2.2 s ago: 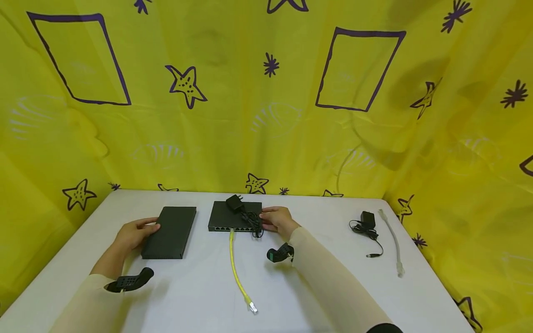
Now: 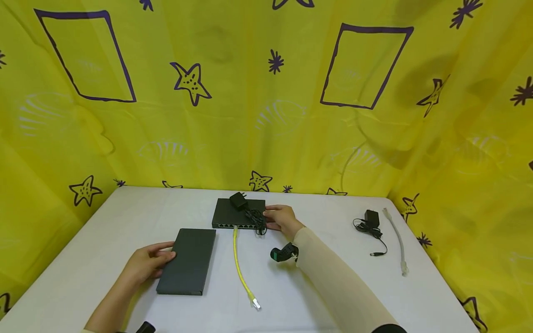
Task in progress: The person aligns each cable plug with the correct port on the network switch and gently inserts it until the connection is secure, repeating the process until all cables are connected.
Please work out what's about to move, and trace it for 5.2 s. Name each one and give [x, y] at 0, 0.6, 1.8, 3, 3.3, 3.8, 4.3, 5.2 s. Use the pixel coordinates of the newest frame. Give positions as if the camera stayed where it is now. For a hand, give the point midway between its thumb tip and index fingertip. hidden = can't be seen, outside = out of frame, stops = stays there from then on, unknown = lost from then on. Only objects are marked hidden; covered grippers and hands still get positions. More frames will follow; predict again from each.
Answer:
plain dark gray network switch: [187, 261] [197, 262] [204, 262] [203, 261] [203, 261] [204, 262] [209, 266] [221, 270]
left hand: [177, 250] [187, 249] [193, 250] [194, 250] [194, 250] [193, 250] [198, 253] [209, 258]
right hand: [269, 211] [268, 211] [248, 238] [226, 260] [226, 260] [226, 260] [232, 262] [245, 267]

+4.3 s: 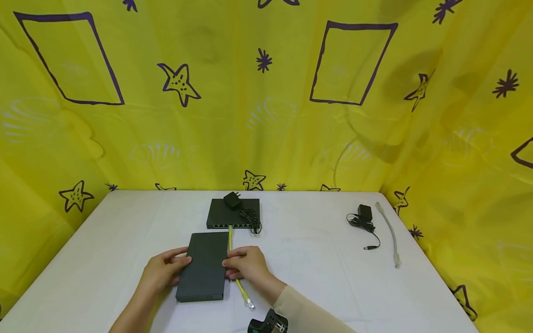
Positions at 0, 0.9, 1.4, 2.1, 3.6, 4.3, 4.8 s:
plain dark gray network switch: [204, 266] [216, 270] [232, 272] [250, 271] [281, 260] [287, 259] [293, 255]
left hand: [193, 254] [204, 258] [219, 260] [236, 260] [265, 251] [272, 250] [278, 248]
right hand: [226, 262] [239, 266] [255, 269] [273, 265] [302, 255] [308, 255] [313, 253]

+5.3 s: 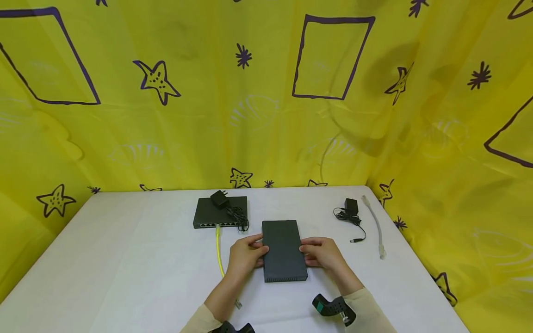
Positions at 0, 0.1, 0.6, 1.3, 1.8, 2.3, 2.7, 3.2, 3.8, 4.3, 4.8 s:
plain dark gray network switch: [283, 250] [283, 250] [283, 250] [284, 249] [288, 246] [293, 244] [291, 245] [291, 244] [291, 245] [291, 244] [296, 239]
left hand: [270, 243] [270, 243] [269, 240] [269, 230] [271, 232] [273, 225] [283, 209] [282, 218] stops
right hand: [304, 247] [304, 247] [303, 248] [307, 263] [314, 254] [317, 250] [317, 250] [318, 251] [319, 259] [321, 257] [330, 243]

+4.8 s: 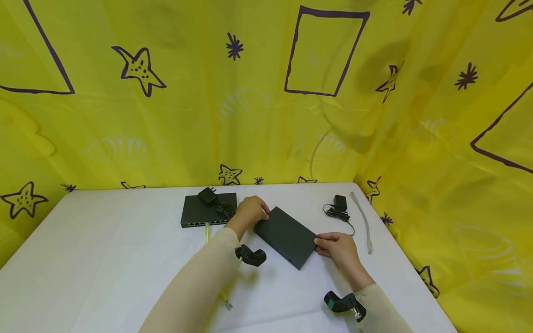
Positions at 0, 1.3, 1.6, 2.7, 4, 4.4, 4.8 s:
plain dark gray network switch: [286, 237] [290, 235] [290, 234] [288, 231] [285, 222] [286, 219] [284, 215]
left hand: [272, 218] [270, 224] [270, 224] [266, 231] [264, 221] [264, 218] [264, 211]
right hand: [321, 240] [321, 240] [320, 241] [317, 231] [313, 220] [312, 218] [312, 214]

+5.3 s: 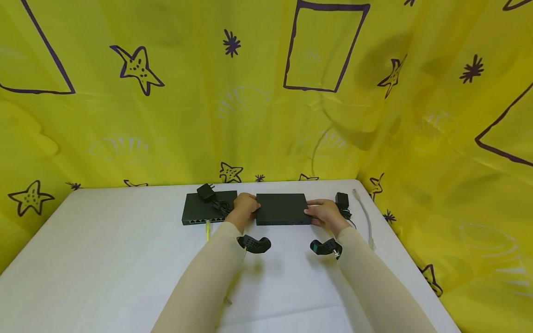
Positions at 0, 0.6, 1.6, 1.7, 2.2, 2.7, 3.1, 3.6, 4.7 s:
plain dark gray network switch: [282, 209] [281, 207] [275, 205] [275, 205] [271, 205] [267, 205] stops
black network switch with yellow cable and adapter on top: [210, 207] [210, 207] [203, 207] [203, 207] [198, 208] [194, 209] stops
left hand: [261, 203] [259, 201] [254, 200] [253, 200] [249, 201] stops
right hand: [310, 208] [308, 206] [303, 204] [302, 204] [298, 203] [294, 203] [293, 204] [298, 204] [346, 230]

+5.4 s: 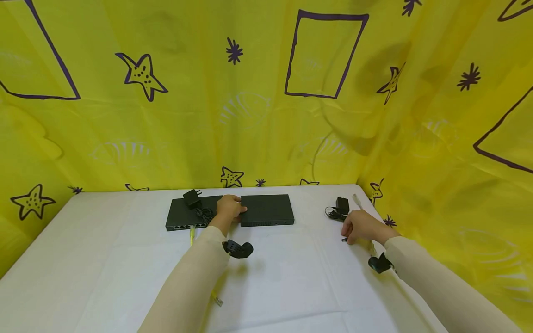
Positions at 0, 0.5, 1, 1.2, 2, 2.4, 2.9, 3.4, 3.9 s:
right hand: [349, 241] [348, 240] [339, 237] [335, 236] [318, 236] [311, 235] [304, 232] [299, 234] [293, 233]

